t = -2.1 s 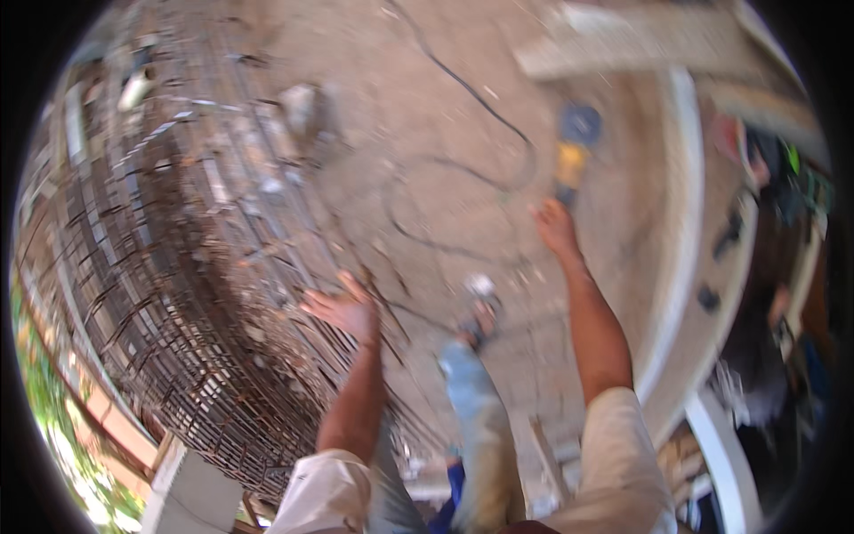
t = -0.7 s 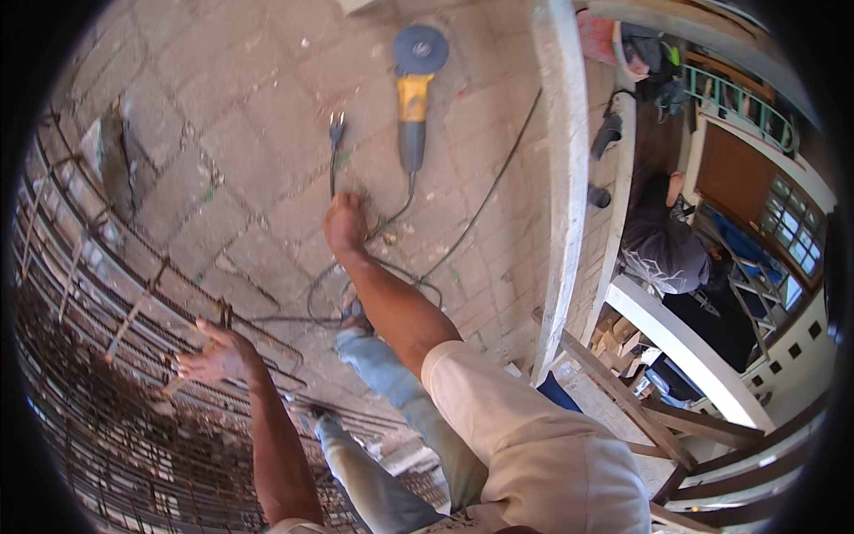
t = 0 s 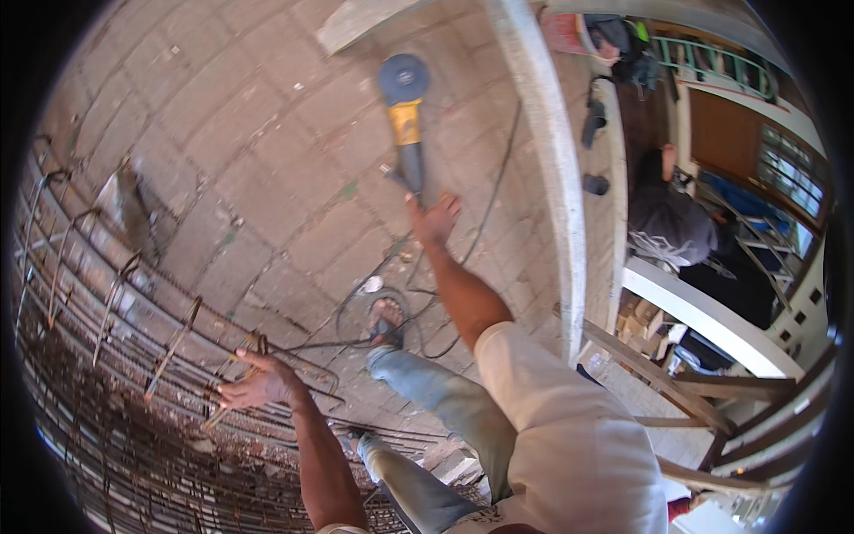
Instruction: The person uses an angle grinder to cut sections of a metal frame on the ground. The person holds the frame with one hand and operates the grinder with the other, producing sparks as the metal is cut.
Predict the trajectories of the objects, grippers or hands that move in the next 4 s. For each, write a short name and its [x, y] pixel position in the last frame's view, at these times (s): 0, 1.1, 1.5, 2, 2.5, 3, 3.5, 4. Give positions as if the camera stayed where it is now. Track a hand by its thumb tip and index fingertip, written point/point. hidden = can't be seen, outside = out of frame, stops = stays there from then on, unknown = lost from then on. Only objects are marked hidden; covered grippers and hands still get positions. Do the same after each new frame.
yellow and grey corded angle grinder: [406, 128] [467, 418] [514, 477] hidden hidden hidden hidden hidden
left hand: [238, 347]/[215, 387] [297, 427]/[303, 415] [301, 516]/[322, 510] outside/[274, 533] unknown
right hand: [409, 199]/[446, 189] [481, 424]/[475, 423] [514, 482]/[510, 473] [503, 508]/[498, 496] outside/[363, 533] outside unknown

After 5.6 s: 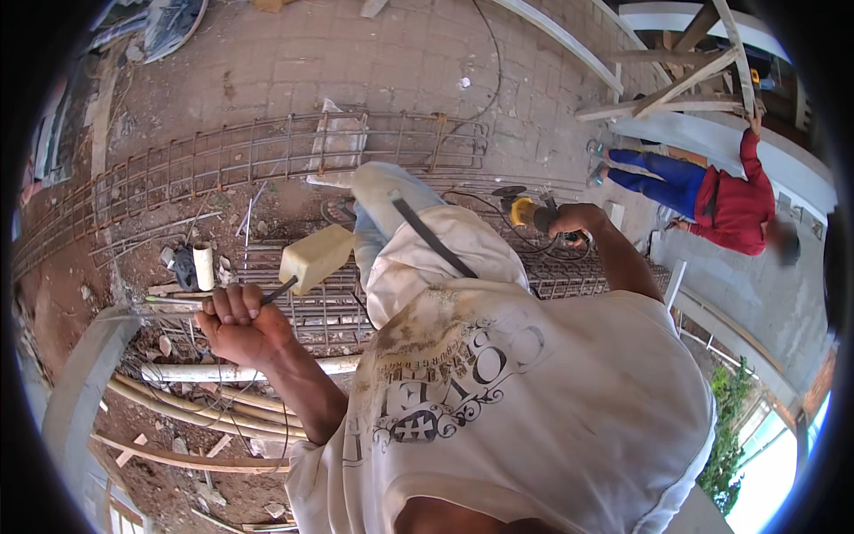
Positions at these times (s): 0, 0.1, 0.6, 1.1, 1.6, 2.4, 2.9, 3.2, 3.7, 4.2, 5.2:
yellow and grey corded angle grinder: [530, 214] [544, 217] [557, 187] [584, 176] [577, 141] [580, 123] [593, 119] [600, 109] [597, 199] [570, 223] [578, 263]
cream extension socket block with cable: [316, 258] [391, 221] [586, 178] [597, 215] [490, 233] [489, 203] [498, 202] [498, 202] [498, 202] [498, 202] [478, 189]
left hand: [200, 316]/[219, 321] [284, 250]/[320, 255] [580, 157]/[585, 171] [584, 193]/[591, 202] [468, 231]/[474, 230] [511, 258]/[513, 257] [523, 248]/[521, 249] [527, 231]/[524, 234] [583, 196]/[587, 185] [568, 219]/[563, 215] [585, 261]/[572, 271]
right hand: [546, 237]/[552, 229] [564, 238]/[569, 232] [570, 208]/[570, 201] [591, 190]/[590, 190] [599, 157]/[597, 142] [603, 136]/[599, 120] [614, 132]/[609, 116] [623, 124]/[619, 108] [625, 202]/[608, 187] [614, 119]/[612, 111] [465, 183]/[463, 179]

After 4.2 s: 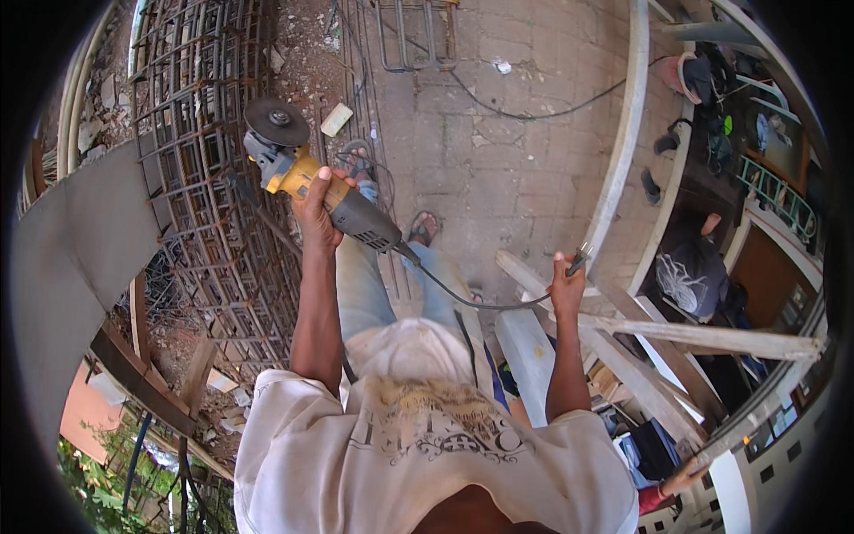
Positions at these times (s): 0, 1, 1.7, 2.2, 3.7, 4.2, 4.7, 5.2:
yellow and grey corded angle grinder: [318, 187] [249, 249] [234, 234] [240, 244] [264, 320] [257, 295] [266, 172] [478, 133]
cream extension socket block with cable: [336, 119] [351, 115] [393, 116] [384, 109] [367, 123] stops
left hand: [325, 170]/[332, 169] [255, 264]/[229, 239] [230, 247]/[215, 218] [234, 258]/[219, 230] [255, 337]/[245, 321] [258, 317]/[238, 290] [279, 164]/[265, 147] [454, 156]/[454, 123]
right hand: [553, 248]/[559, 249] [356, 103]/[362, 104] [430, 93]/[425, 101] [377, 123]/[393, 106] [370, 108]/[369, 104] [362, 116]/[361, 115] [348, 137]/[343, 107] [459, 147]/[462, 125]

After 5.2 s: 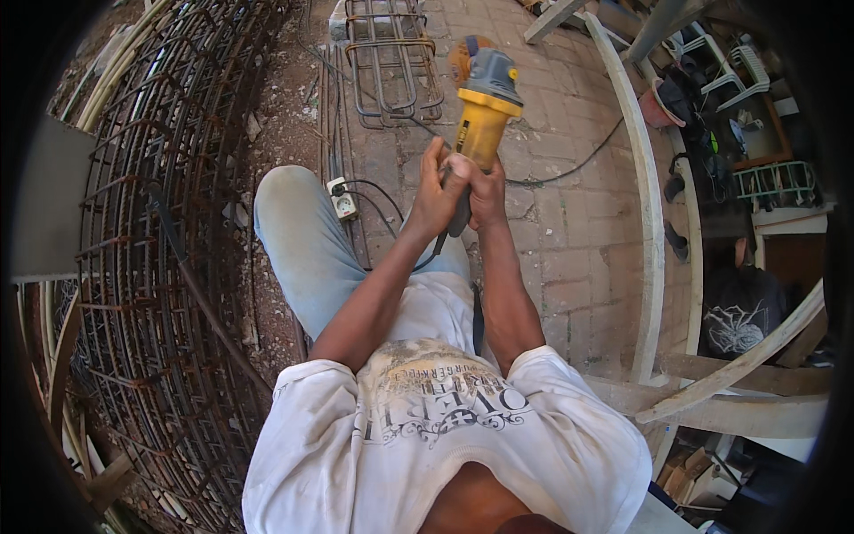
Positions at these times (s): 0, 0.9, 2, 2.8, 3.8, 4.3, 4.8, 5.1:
left hand: [449, 159]/[445, 141] [488, 225]/[482, 206] [501, 181]/[480, 179] [504, 176]/[477, 175] [503, 175]/[491, 178] stops
right hand: [454, 156]/[455, 141] [461, 157]/[469, 160] [455, 150]/[469, 150] stops

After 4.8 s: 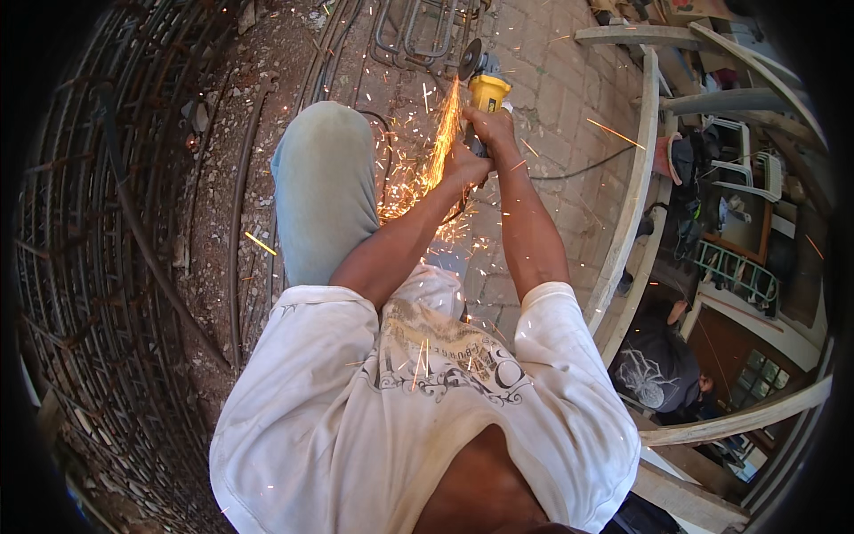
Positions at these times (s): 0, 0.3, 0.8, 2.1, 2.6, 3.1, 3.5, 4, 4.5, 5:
yellow and grey corded angle grinder: [486, 103] [486, 105] [485, 103] [485, 103] [486, 100] [487, 102] [486, 101] [487, 103] [486, 106] [482, 139]
left hand: [500, 162]/[485, 164] [499, 164]/[484, 166] [497, 160]/[485, 164] [501, 161]/[488, 163] [500, 158]/[489, 160] [500, 160]/[489, 163] [502, 160]/[490, 164] [501, 160]/[489, 162] [501, 161]/[486, 164] [492, 193]/[463, 183]
right hand: [465, 112]/[476, 118] [465, 111]/[475, 118] [467, 113]/[475, 120] [466, 113]/[477, 121] [465, 109]/[477, 117] [468, 111]/[480, 118] [468, 110]/[479, 118] [468, 111]/[479, 118] [467, 115]/[478, 122] [464, 147]/[473, 148]

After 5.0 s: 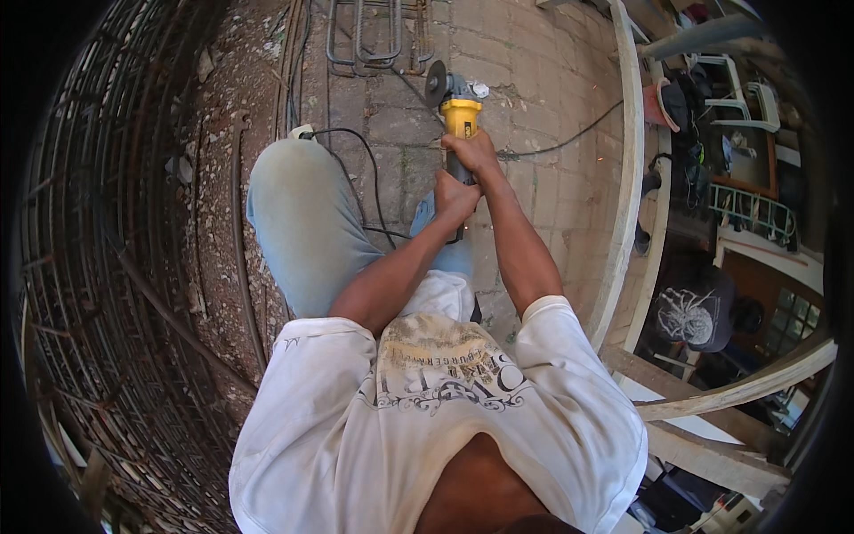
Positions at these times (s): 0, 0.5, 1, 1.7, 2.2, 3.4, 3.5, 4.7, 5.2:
yellow and grey corded angle grinder: [462, 128] [441, 127] stops
left hand: [483, 181]/[452, 176] [467, 179]/[434, 176] [460, 175]/[443, 178] [468, 173]/[444, 170] [465, 174]/[445, 169] [470, 176]/[440, 168] [469, 175]/[439, 167] stops
right hand: [444, 140]/[455, 139] [425, 138]/[436, 139] [427, 138]/[440, 137] [429, 135]/[438, 135] stops

